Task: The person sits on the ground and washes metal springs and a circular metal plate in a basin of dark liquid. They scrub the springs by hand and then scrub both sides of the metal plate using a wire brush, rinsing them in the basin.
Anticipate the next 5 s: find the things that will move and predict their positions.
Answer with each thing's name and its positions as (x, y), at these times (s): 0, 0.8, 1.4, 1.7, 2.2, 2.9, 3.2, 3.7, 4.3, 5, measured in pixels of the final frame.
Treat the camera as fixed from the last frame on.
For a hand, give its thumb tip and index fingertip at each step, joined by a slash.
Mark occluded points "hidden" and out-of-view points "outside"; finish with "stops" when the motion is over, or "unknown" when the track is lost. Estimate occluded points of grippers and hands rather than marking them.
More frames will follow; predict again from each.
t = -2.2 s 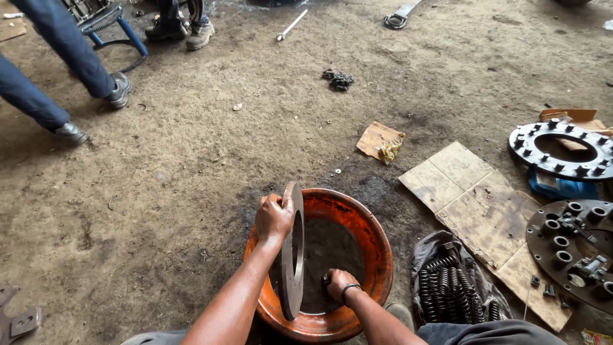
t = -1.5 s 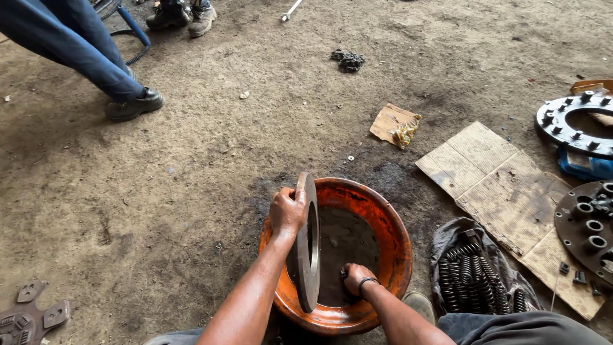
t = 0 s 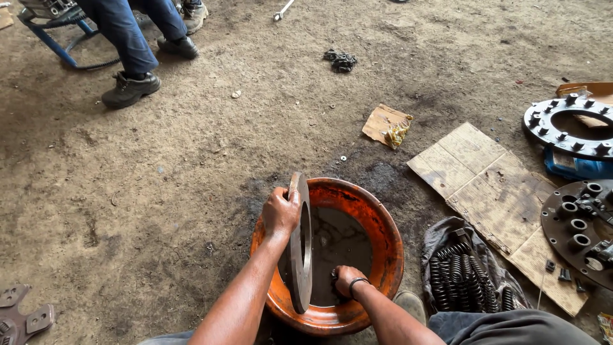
ring-shaped metal plate: (301, 242) (301, 241) (300, 241) (300, 242) (300, 241) (301, 243) (302, 244) (310, 241) (311, 240) (314, 239)
dark wire scrubber: (335, 274) (333, 277) (331, 278) (332, 280) (344, 266) (334, 294) (325, 257) (294, 220) (305, 177) (313, 216)
left hand: (294, 192)/(289, 198) (296, 188)/(288, 190) (295, 189)/(288, 192) (294, 190)/(289, 194) (296, 189)/(290, 190) (298, 188)/(285, 186) (292, 187)/(297, 194) (300, 191)/(310, 196) (303, 197)/(318, 206) (308, 193)/(317, 208)
right hand: (339, 284)/(335, 279) (337, 283)/(333, 278) (336, 286)/(332, 281) (336, 288)/(334, 283) (351, 283)/(344, 264) (340, 301)/(336, 294) (327, 264)/(321, 258) (293, 227)/(298, 214) (307, 182)/(304, 175) (308, 223)/(325, 207)

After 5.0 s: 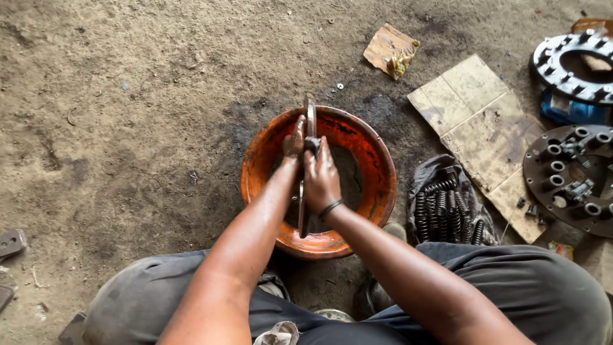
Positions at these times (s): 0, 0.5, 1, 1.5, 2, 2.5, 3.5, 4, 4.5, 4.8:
ring-shaped metal plate: (306, 168) (304, 170) (300, 170) (307, 167) (305, 163) (303, 166) (317, 175) stops
dark wire scrubber: (312, 144) (306, 101) (336, 190) (333, 201) (313, 176) (306, 143) (313, 105) (326, 131) (321, 123) (324, 113)
left hand: (300, 119)/(308, 137) (294, 128)/(306, 141) (288, 125)/(295, 137) (300, 122)/(297, 145) (299, 112)/(306, 116) (292, 113)/(301, 122) (323, 131)/(318, 127) (340, 136)/(327, 124) (330, 138)/(326, 129) (333, 142)/(320, 131)
right hand: (308, 152)/(325, 135) (307, 99)/(305, 112) (338, 189)/(342, 186) (336, 208)/(334, 202) (314, 182)/(309, 176) (306, 148)/(309, 130) (313, 102)/(310, 93) (323, 114)/(322, 112) (320, 112)/(321, 110) (316, 103)/(318, 103)

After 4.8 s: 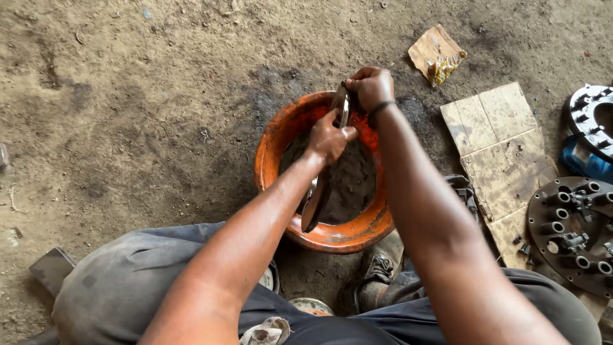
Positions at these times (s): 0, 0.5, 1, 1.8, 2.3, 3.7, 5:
dark wire scrubber: (351, 94) (348, 104) (332, 113) (340, 81) (346, 197) (344, 99) (319, 92)
left hand: (352, 128)/(340, 113) (354, 125)/(348, 114) (339, 122)/(336, 106) (343, 127)/(338, 106) (339, 119)/(335, 111) (341, 95)/(351, 101) (330, 118)/(327, 119)
right hand: (346, 81)/(348, 81) (348, 92)/(348, 93) (335, 103)/(336, 102) (341, 73)/(340, 76) (343, 207)/(344, 199) (336, 112)/(334, 99) (322, 82)/(320, 82)

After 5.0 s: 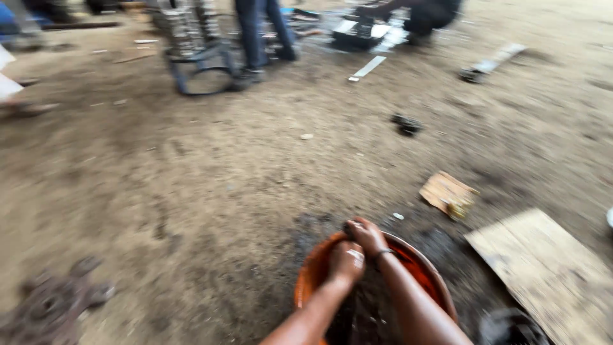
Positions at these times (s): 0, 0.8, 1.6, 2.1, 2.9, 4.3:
ring-shaped metal plate: (351, 292) (363, 278) (351, 270) (358, 263) (347, 269) (363, 270)
dark wire scrubber: (349, 228) (380, 216) (384, 232) (395, 232) (382, 223) (392, 242)
left hand: (358, 249)/(356, 250) (386, 248)/(381, 236) (372, 252)/(377, 231) (373, 254)/(376, 233) (367, 245)/(375, 221) (370, 254)/(371, 236)
right hand: (349, 221)/(349, 221) (382, 219)/(378, 210) (392, 224)/(384, 223) (402, 223)/(392, 223) (388, 218)/(381, 218) (397, 232)/(390, 230)

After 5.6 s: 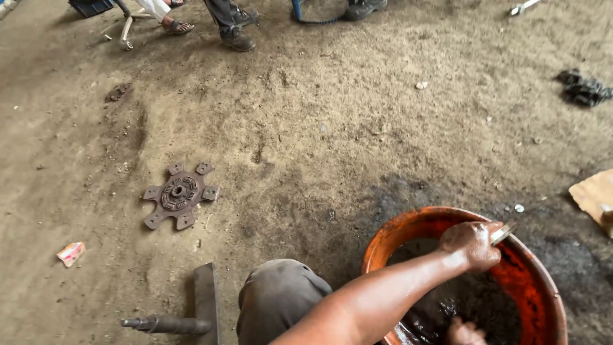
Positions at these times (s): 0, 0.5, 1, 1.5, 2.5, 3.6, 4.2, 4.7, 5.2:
ring-shaped metal plate: (458, 264) (441, 272) (454, 286) (468, 285) (432, 274) (458, 275) (465, 268) stops
dark wire scrubber: hidden hidden (511, 268) (478, 268) (473, 245) (486, 232) (461, 246) (479, 224) (471, 230)
left hand: (493, 249)/(501, 220) (498, 250)/(502, 219) (504, 245)/(496, 225) (488, 245)/(486, 257) (444, 229)/(451, 238) (455, 230)/(460, 238) (457, 222)/(460, 230) (459, 221)/(460, 230) (455, 224)/(457, 236)
right hand: (467, 295)/(467, 290) (438, 334)/(435, 326) (504, 276)/(500, 260) (458, 280)/(470, 257) (470, 247)/(481, 241) (485, 232)/(485, 235) (458, 249)/(465, 245) (465, 248)/(489, 223) (461, 254)/(485, 233)

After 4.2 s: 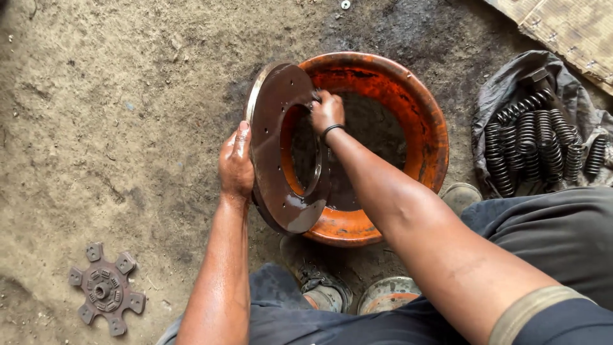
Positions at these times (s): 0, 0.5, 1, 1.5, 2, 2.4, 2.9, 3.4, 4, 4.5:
ring-shaped metal plate: (290, 149) (289, 148) (287, 151) (289, 151) (287, 147) (280, 158) (284, 161) (285, 162) (296, 161) (296, 155)
dark wire scrubber: (315, 98) (285, 84) (290, 93) (313, 107) (320, 138) (295, 94) (315, 127) (321, 139) (372, 140) hidden
left hand: (240, 126)/(262, 120) (239, 125)/(261, 120) (241, 129)/(265, 127) (247, 127)/(266, 127) (249, 129)/(265, 126) (257, 121)/(266, 115) (267, 123)/(273, 120) (263, 129)/(280, 140) (269, 127)/(283, 134) (268, 123)/(282, 130)
right hand: (315, 103)/(318, 94) (297, 114)/(290, 77) (303, 119)/(300, 84) (313, 124)/(316, 94) (315, 138)/(330, 124) (296, 115)/(302, 93) (314, 132)/(320, 126) (315, 144)/(331, 147) (370, 163)/(370, 153) (367, 165)/(366, 158)

